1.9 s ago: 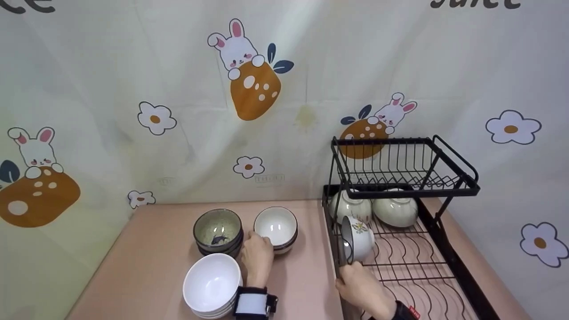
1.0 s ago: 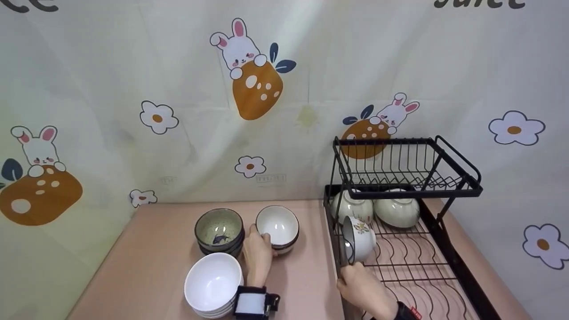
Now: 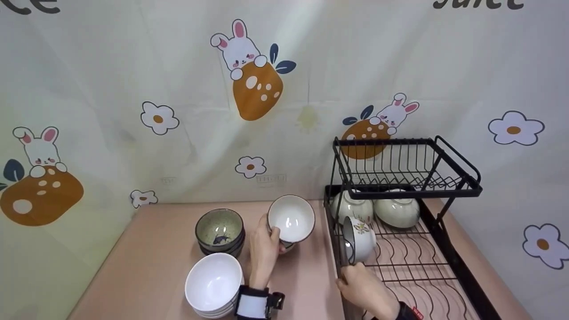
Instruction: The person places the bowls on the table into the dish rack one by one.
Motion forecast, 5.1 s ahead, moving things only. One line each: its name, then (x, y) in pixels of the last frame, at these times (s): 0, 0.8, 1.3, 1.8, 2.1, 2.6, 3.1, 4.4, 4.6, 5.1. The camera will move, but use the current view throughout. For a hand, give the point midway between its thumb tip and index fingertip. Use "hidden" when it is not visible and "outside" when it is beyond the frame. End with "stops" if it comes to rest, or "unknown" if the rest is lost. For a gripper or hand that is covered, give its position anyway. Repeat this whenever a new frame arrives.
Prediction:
white floral bowl with dark rim: (291, 220) (320, 231) (340, 240) (351, 247) (353, 248) (359, 250) (373, 247) (404, 232) (402, 229) (388, 233)
left hand: (270, 225) (294, 227) (314, 233) (324, 237) (327, 238) (336, 242) (343, 244) (338, 273) stops
right hand: (339, 286) (343, 243) (357, 236) (363, 238) (368, 237) (374, 239) (391, 234) (425, 226) (421, 223) (402, 221)

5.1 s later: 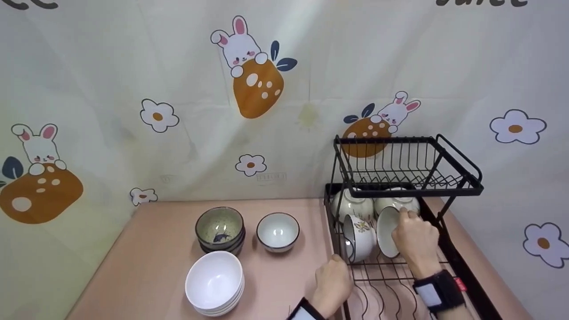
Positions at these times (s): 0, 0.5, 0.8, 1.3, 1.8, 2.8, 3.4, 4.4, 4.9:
white floral bowl with dark rim: (389, 231) (376, 232) (370, 230) (368, 231) (368, 232) (374, 236) (379, 229) stops
left hand: (339, 272) (339, 271) (339, 271) (339, 271) (340, 273) (340, 273) (316, 254) (262, 245) (261, 245)
right hand: (403, 220) (379, 219) (374, 219) (373, 225) (367, 223) (373, 228) (374, 235) (343, 278) (343, 279)

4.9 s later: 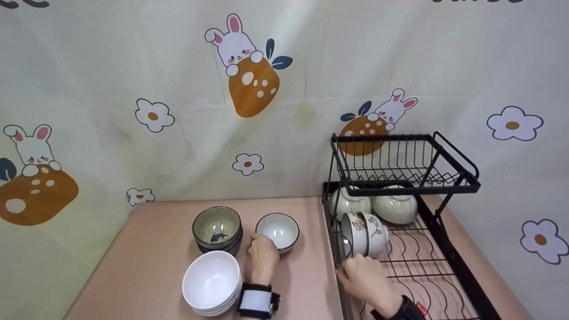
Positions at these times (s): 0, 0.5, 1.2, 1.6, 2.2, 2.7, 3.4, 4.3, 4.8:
pale blue-white bowl with dark rim: (277, 232) (296, 230) (331, 247) (338, 252) (356, 250) (389, 236) (413, 220) (413, 221) (400, 228)
left hand: (259, 244) (272, 232) (303, 239) (310, 246) (330, 245) (336, 262) (338, 271) stops
right hand: (340, 277) (337, 258) (346, 247) (354, 248) (375, 241) (410, 229) (435, 217) (432, 218) (416, 218)

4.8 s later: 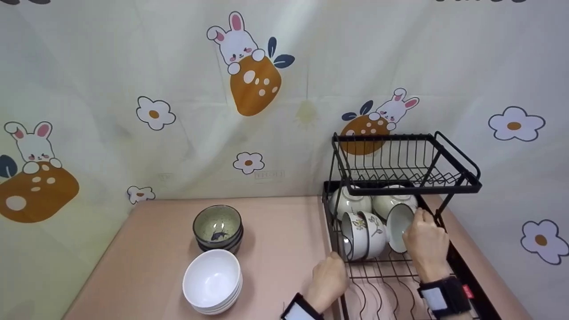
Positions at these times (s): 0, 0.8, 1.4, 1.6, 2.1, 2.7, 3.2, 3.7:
pale blue-white bowl with dark rim: (401, 228) (385, 230) (382, 231) (381, 231) (381, 230) (385, 229) (387, 229) (389, 226)
left hand: (336, 270) (336, 269) (338, 272) (336, 270) (336, 269) (336, 271) (338, 273) (319, 249)
right hand: (417, 218) (392, 221) (387, 226) (385, 225) (381, 223) (385, 220) (386, 235) (369, 248)

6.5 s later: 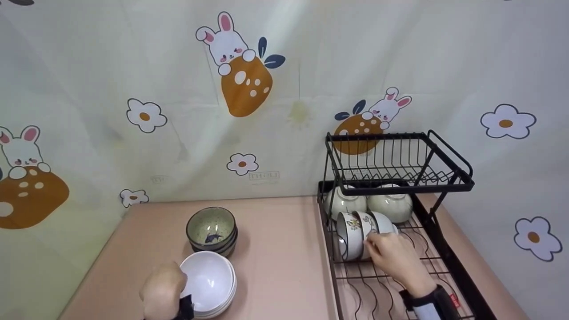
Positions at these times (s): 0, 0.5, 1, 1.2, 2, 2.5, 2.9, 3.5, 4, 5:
plain white bowl: hidden (225, 256) (281, 251) (302, 249) (340, 257) (360, 250) (394, 233) (425, 221) (418, 228) (395, 231)
right hand: (365, 250) (363, 251) (351, 247) (345, 246) (352, 246) (373, 235) (411, 220) (445, 216) (434, 219) (404, 225)

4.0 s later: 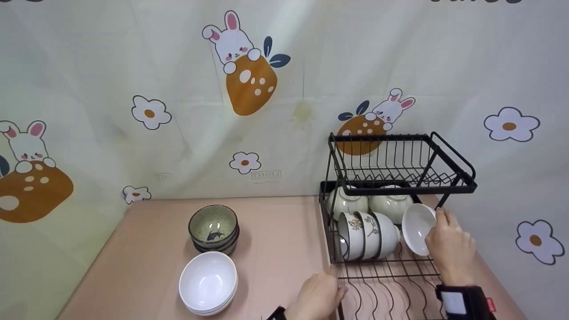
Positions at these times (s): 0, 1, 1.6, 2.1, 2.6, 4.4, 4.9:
plain white bowl: (420, 229) (397, 232) stops
left hand: (339, 285) (338, 279) (337, 279) (338, 286) (296, 260) unknown
right hand: (436, 221) (405, 226) (406, 220) (418, 219) (415, 221) (404, 229) (404, 229)

